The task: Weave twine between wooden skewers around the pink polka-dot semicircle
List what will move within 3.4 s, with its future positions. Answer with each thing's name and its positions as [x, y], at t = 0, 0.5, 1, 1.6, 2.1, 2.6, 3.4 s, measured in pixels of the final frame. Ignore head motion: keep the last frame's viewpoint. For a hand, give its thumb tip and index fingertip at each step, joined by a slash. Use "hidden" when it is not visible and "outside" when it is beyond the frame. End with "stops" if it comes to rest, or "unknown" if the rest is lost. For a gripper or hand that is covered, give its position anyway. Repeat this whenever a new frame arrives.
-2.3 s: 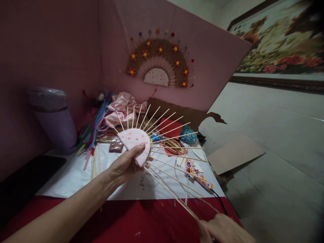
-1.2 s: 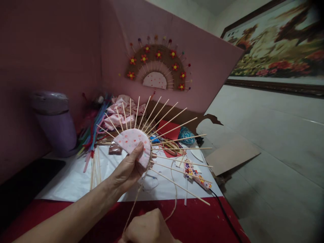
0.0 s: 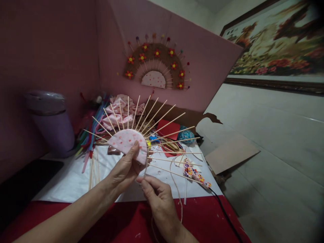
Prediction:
pink polka-dot semicircle with wooden skewers: [131, 142] [137, 146] stops
tan twine: [145, 174] [154, 167] [154, 167] [155, 168] [155, 169] [155, 168] [157, 165]
left hand: [140, 144]/[142, 145] [145, 147]/[149, 151] [145, 148]/[149, 152] [146, 148]/[150, 155] [145, 148]/[152, 157] [144, 147]/[150, 156] [146, 148]/[152, 156]
right hand: [145, 180]/[136, 181] [157, 162]/[153, 163] [154, 161]/[149, 161] [155, 162]/[152, 161] [156, 163]/[152, 161] [156, 162]/[153, 161] [159, 162]/[157, 164]

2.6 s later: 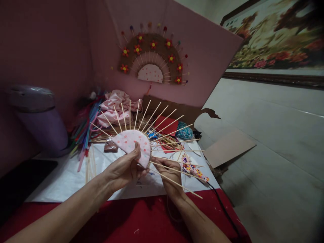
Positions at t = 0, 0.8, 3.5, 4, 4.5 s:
tan twine: [153, 165] [154, 162] hidden [154, 158] [159, 159]
left hand: [140, 145]/[147, 153] [143, 146]/[149, 153] [146, 150]/[150, 150] stops

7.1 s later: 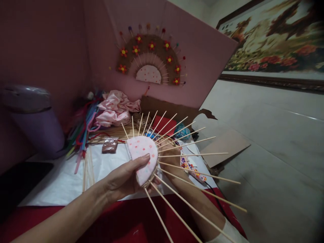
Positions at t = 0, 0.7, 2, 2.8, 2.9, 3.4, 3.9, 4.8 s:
pink polka-dot semicircle with wooden skewers: [144, 155] [140, 150] [150, 138] [157, 138] [157, 137] [157, 135] [157, 133] [149, 142]
tan twine: [159, 156] [155, 152] [164, 152] [168, 150] [170, 149] [169, 149] [169, 149] [163, 151]
left hand: [151, 158]/[157, 165] [146, 153]/[151, 155] [158, 137]/[160, 142] [162, 138]/[165, 141] [164, 138]/[167, 142] [163, 135]/[168, 141] [164, 136]/[168, 137] [155, 137]/[157, 137]
right hand: [158, 146]/[157, 149] [156, 157]/[155, 153] [163, 154]/[163, 154] [163, 157]/[164, 156] [163, 158]/[164, 158] [166, 155]/[165, 161] [161, 157]/[162, 161] [161, 154]/[163, 156]

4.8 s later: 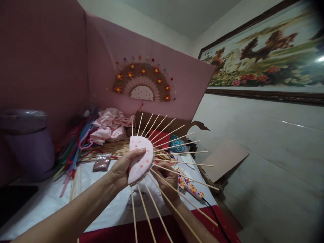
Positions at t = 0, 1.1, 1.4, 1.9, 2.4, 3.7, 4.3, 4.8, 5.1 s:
pink polka-dot semicircle with wooden skewers: [140, 157] [128, 163] [123, 159] [117, 153] [116, 154] [131, 167] stops
tan twine: [154, 166] [148, 170] [152, 163] [159, 160] [158, 163] [147, 167] stops
left hand: [146, 151]/[148, 152] [136, 166]/[136, 161] [131, 161]/[130, 155] [125, 156]/[125, 150] [124, 157]/[123, 151] [137, 165]/[141, 164] stops
right hand: [152, 169]/[155, 171] [151, 171]/[152, 173] [163, 167]/[160, 166] [176, 162]/[174, 161] [173, 155]/[172, 159] [147, 166]/[142, 165] [144, 174]/[147, 178] [145, 173]/[150, 177] [145, 171]/[150, 174]

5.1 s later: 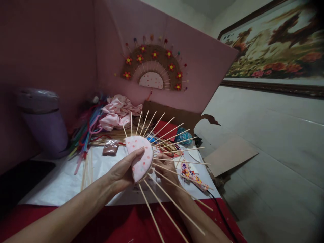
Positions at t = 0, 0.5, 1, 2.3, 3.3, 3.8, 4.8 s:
pink polka-dot semicircle with wooden skewers: [140, 155] [140, 155] [139, 153] [138, 152] [139, 154] [137, 152] [134, 150]
tan twine: [155, 156] [155, 157] [158, 154] [165, 150] [162, 151] [171, 154] [158, 150]
left hand: [146, 151]/[149, 153] [146, 154]/[149, 153] [145, 155]/[148, 152] [143, 154]/[146, 153] [143, 152]/[149, 153] [143, 151]/[147, 151] [140, 149]/[142, 148]
right hand: [152, 159]/[157, 162] [154, 158]/[155, 162] [160, 155]/[162, 157] [176, 146]/[177, 148] [167, 152]/[166, 152] [188, 144]/[189, 145] [168, 154]/[165, 147]

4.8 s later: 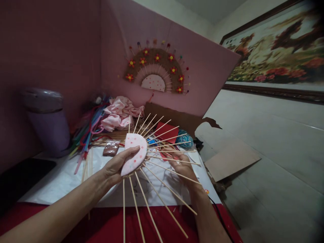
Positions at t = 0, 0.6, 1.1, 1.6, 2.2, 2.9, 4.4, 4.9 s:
pink polka-dot semicircle with wooden skewers: [135, 151] [136, 153] [136, 154] [138, 158] [138, 160] [139, 157] [138, 155] [137, 157]
tan twine: [158, 152] [152, 160] [152, 160] [153, 162] [153, 162] [157, 160] [155, 161] [154, 162]
left hand: [140, 151]/[142, 149] [142, 152]/[145, 152] [141, 151]/[145, 152] [142, 156]/[148, 156] [143, 157]/[148, 159] [143, 156]/[148, 155] [142, 156]/[146, 154] [141, 158]/[147, 157]
right hand: [169, 156]/[166, 150] [153, 162]/[156, 167] [152, 163]/[155, 167] [151, 164]/[152, 166] [156, 165]/[153, 164] [159, 162]/[158, 165] [159, 166]/[158, 166] [159, 166]/[157, 166]

